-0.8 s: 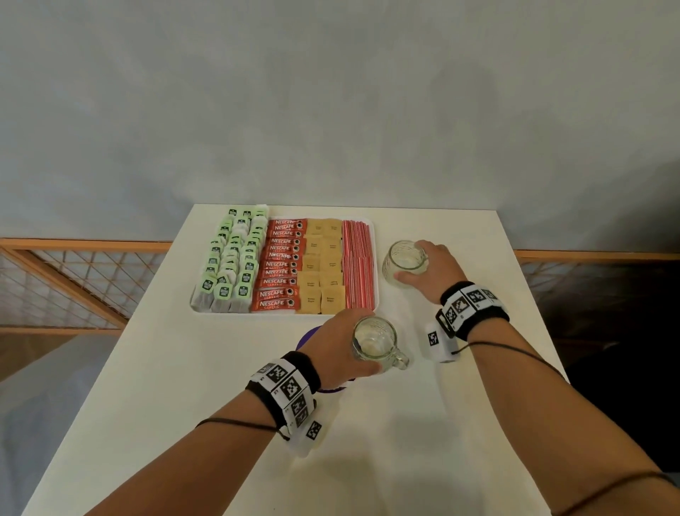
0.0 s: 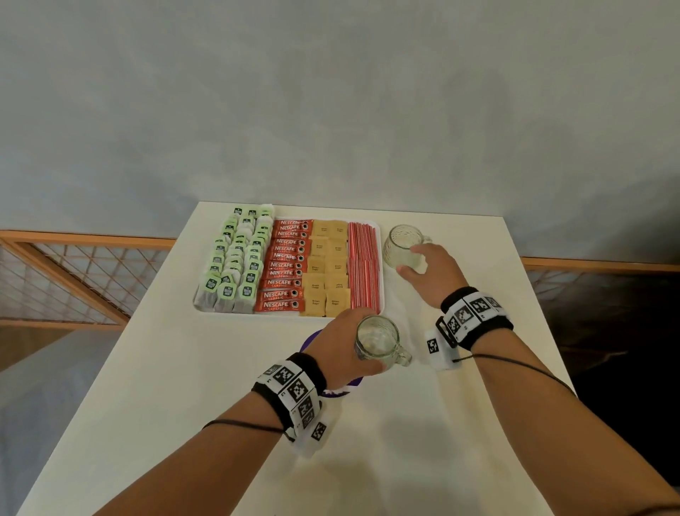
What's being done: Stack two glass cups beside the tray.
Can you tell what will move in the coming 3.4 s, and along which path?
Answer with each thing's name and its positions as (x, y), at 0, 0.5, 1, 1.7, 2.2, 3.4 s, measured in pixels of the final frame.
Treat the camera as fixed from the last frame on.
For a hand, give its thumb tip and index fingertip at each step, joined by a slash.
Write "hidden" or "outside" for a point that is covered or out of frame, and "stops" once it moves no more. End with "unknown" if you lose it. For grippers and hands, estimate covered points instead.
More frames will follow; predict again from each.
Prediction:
clear glass cup with handle: (377, 340) (380, 341) (407, 284) (410, 289) (410, 285) (410, 279)
left hand: (389, 364)/(378, 316) (379, 365)/(373, 317) (400, 300)/(390, 267) (402, 298)/(392, 271) (402, 271)/(391, 244) (403, 292)/(398, 259)
right hand: (399, 266)/(413, 248) (410, 354)/(406, 354) (438, 287)/(431, 280) (441, 289)/(437, 282) (433, 255)/(430, 242) (438, 272)/(436, 271)

